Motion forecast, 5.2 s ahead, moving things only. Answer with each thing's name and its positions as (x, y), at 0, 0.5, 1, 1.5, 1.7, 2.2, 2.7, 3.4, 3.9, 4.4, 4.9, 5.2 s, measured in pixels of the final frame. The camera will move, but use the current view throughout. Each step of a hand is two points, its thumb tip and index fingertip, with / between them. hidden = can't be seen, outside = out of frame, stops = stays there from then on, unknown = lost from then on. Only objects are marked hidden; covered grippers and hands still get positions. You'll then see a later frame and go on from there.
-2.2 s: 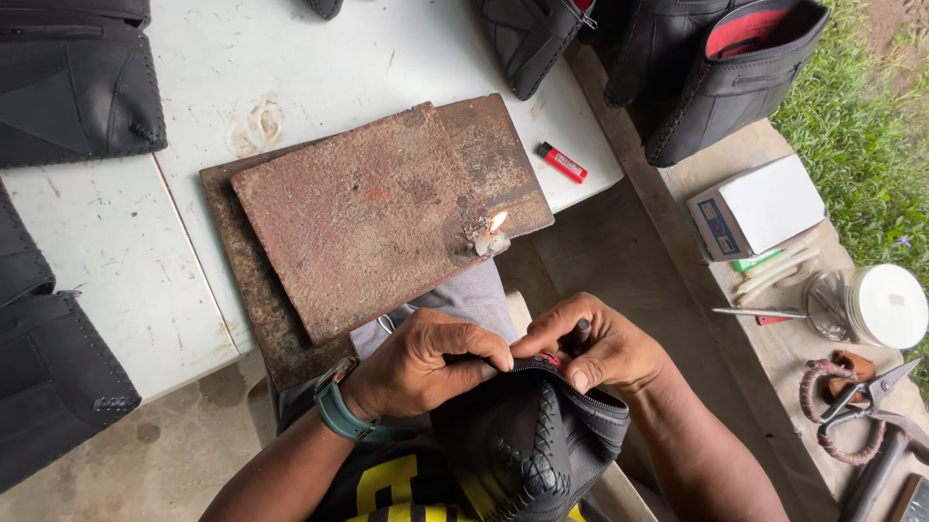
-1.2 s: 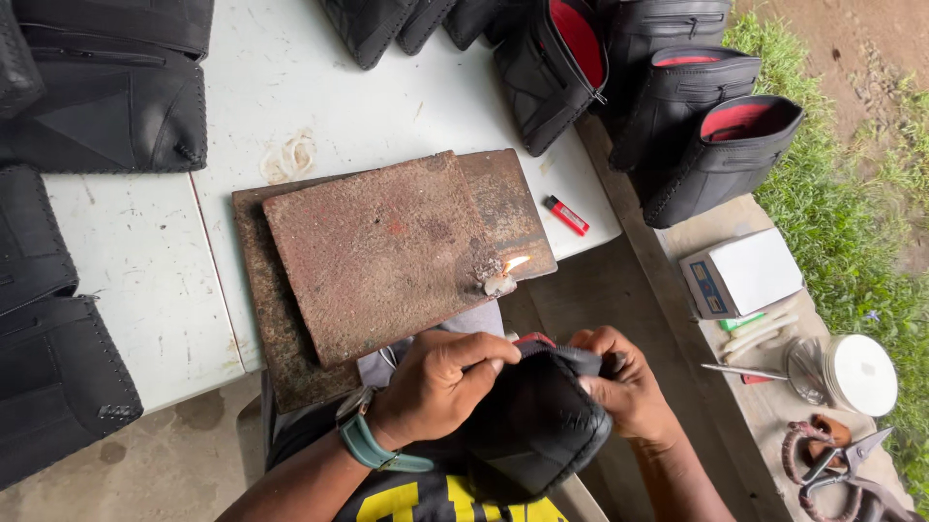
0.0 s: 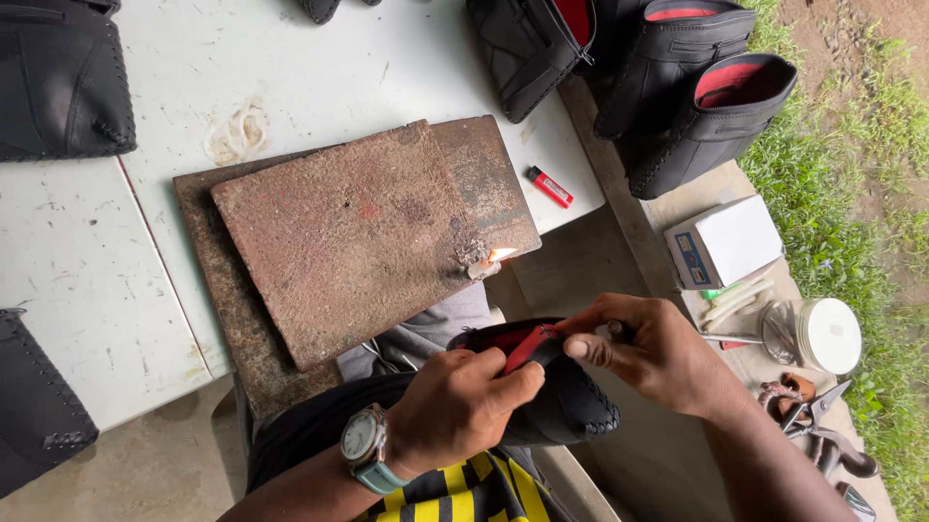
black leather pouch with red lining: (549, 389) (552, 397) (552, 402) (546, 393) (552, 390) (531, 369) (519, 378) (529, 417) (529, 383) (525, 398) (512, 416) (507, 419)
small dark metal hand tool: (615, 332) (579, 327) (573, 336) (645, 303) (616, 329) (601, 325) (553, 341) (551, 331) (603, 321) (604, 333) (583, 364) (582, 372)
left hand: (517, 388)/(537, 369) (525, 382)/(541, 369) (527, 384)/(543, 375) (511, 378)/(530, 367) (502, 359)/(514, 348) (498, 379)/(520, 365) (498, 378)/(519, 367) (498, 378)/(516, 374) (483, 341)/(488, 335) (485, 353)/(489, 341) (489, 373)/(510, 356) (495, 379)/(496, 370)
right hand: (575, 353)/(569, 336) (557, 348)/(574, 333) (557, 331)/(576, 333) (589, 324)/(585, 315) (589, 359)/(583, 337) (569, 343)/(559, 329) (536, 343)/(551, 335) (522, 335)/(568, 334) (565, 337)/(574, 325) (562, 364)/(554, 330) (542, 376)/(532, 365) (539, 384)/(529, 371)

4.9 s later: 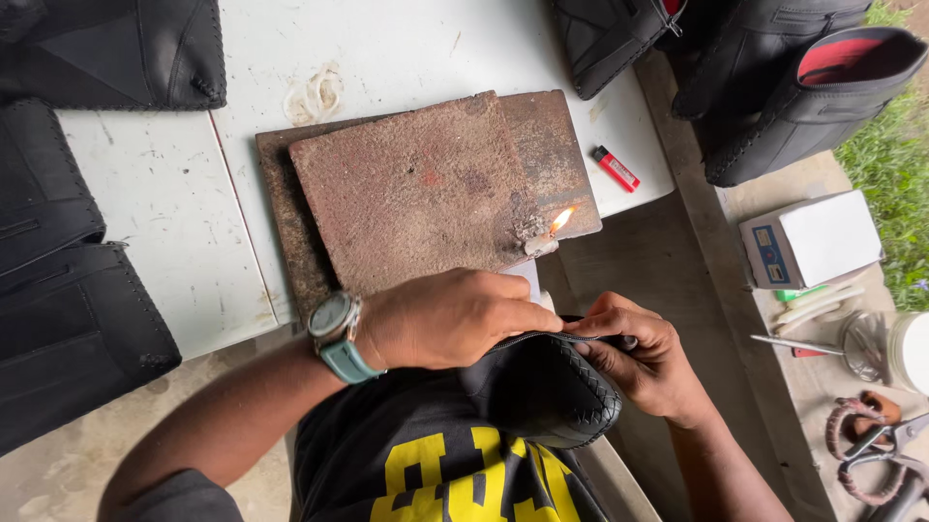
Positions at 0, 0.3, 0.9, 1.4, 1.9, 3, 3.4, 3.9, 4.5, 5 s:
black leather pouch with red lining: (546, 384) (541, 386) (547, 390) (545, 394) (549, 396) (602, 331) (588, 320) (587, 314) stops
small dark metal hand tool: (624, 342) (622, 350) (629, 356) (626, 359) (627, 362) (662, 283) (656, 271) (660, 266) (659, 261) (662, 258)
left hand: (528, 338)/(551, 324) (534, 344)/(536, 336) (544, 328)/(554, 315) (545, 351)/(548, 341) (539, 336)/(549, 322) (550, 313)/(558, 300) (539, 288)/(540, 278) stops
right hand: (579, 350)/(570, 338) (575, 357)/(567, 343) (581, 361)/(577, 348) (579, 362)/(574, 346) (576, 361)/(574, 347) (616, 289)/(635, 279) (611, 271)/(628, 261) (615, 267)/(632, 254) stops

